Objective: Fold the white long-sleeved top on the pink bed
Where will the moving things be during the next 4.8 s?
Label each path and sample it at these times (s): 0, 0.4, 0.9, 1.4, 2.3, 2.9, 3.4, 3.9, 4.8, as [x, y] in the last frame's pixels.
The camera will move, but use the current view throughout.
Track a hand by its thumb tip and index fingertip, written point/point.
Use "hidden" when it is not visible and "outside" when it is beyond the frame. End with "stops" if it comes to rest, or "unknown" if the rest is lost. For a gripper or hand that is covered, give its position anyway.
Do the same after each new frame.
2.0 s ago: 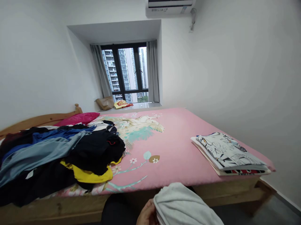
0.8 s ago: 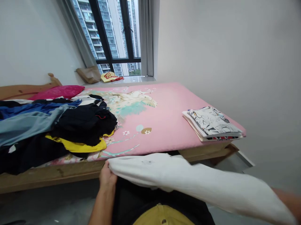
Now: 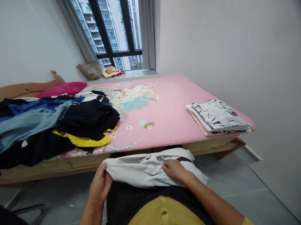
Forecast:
white long-sleeved top: [148, 170] [162, 153] [153, 168] [146, 174] [158, 180] [154, 179] [160, 154] [161, 161] [174, 163]
left hand: [106, 164]/[108, 160] [115, 158]/[115, 158] [141, 168]/[140, 158] [132, 159]/[136, 156] [135, 181]/[141, 176] [129, 169]/[132, 168] [121, 129]/[121, 133] [125, 140]/[125, 148] [143, 141]/[144, 143]
right hand: [161, 164]/[165, 167] [193, 132]/[190, 135] [167, 157]/[161, 156] [160, 158]/[153, 151] [172, 165]/[171, 170] [178, 162]/[176, 160] [189, 118]/[191, 129] [183, 138]/[182, 139] unknown

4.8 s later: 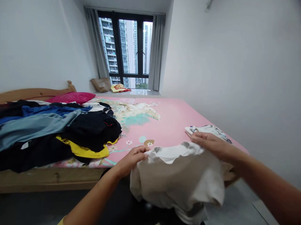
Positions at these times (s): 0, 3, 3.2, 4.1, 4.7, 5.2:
white long-sleeved top: [176, 180] hidden [173, 179] [150, 141] [150, 144] [150, 144]

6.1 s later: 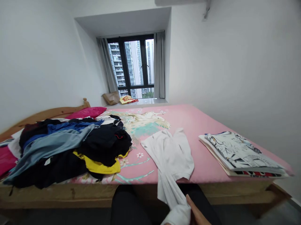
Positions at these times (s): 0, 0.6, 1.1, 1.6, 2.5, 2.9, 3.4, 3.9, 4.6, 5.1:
white long-sleeved top: [170, 159] [174, 161] [182, 162] [178, 156] [177, 155] [177, 153] stops
right hand: [186, 196]/[177, 204] [192, 199]/[187, 211] [228, 202]/[224, 198] [198, 177]/[197, 172] [193, 179]/[193, 171] [193, 179]/[192, 171] [193, 180]/[192, 172] [193, 180]/[192, 172] [194, 180]/[193, 172] [200, 178]/[199, 171]

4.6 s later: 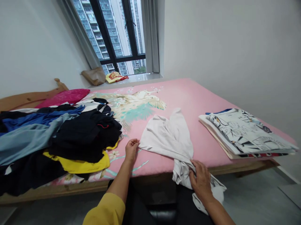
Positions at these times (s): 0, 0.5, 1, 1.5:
left hand: [139, 141]/[137, 140] [145, 142]/[146, 137] [136, 142]/[138, 139] [137, 142]/[137, 139]
right hand: [192, 170]/[191, 161] [200, 168]/[199, 160] [194, 165]/[192, 161] [199, 163]/[198, 163]

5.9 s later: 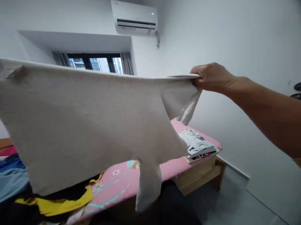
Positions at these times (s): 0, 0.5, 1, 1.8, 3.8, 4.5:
white long-sleeved top: [96, 122] [128, 122] [139, 158] [142, 186] [141, 151] [142, 156]
right hand: [197, 77]/[194, 76] [189, 72]/[189, 69] [201, 161]/[193, 158] [175, 169]/[177, 173] [166, 126]/[165, 128] [174, 166]/[178, 163]

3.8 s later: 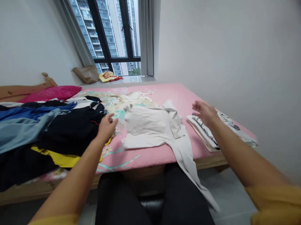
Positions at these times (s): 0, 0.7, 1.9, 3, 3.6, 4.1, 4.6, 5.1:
white long-sleeved top: [153, 126] [153, 130] [154, 137] [151, 139] [149, 145] [148, 142] [148, 138] [147, 137]
left hand: [118, 124]/[115, 120] [125, 146]/[124, 148] [125, 158]/[121, 157] [124, 150]/[123, 146] [124, 141]/[123, 141] [128, 123]/[128, 124] [130, 121]/[129, 122] [128, 121]/[127, 122]
right hand: [198, 102]/[194, 104] [190, 150]/[193, 146] [200, 159]/[198, 162] [176, 107]/[176, 110] [161, 128]/[160, 124] [158, 120]/[158, 116] [164, 113]/[166, 114] [165, 113]/[165, 113]

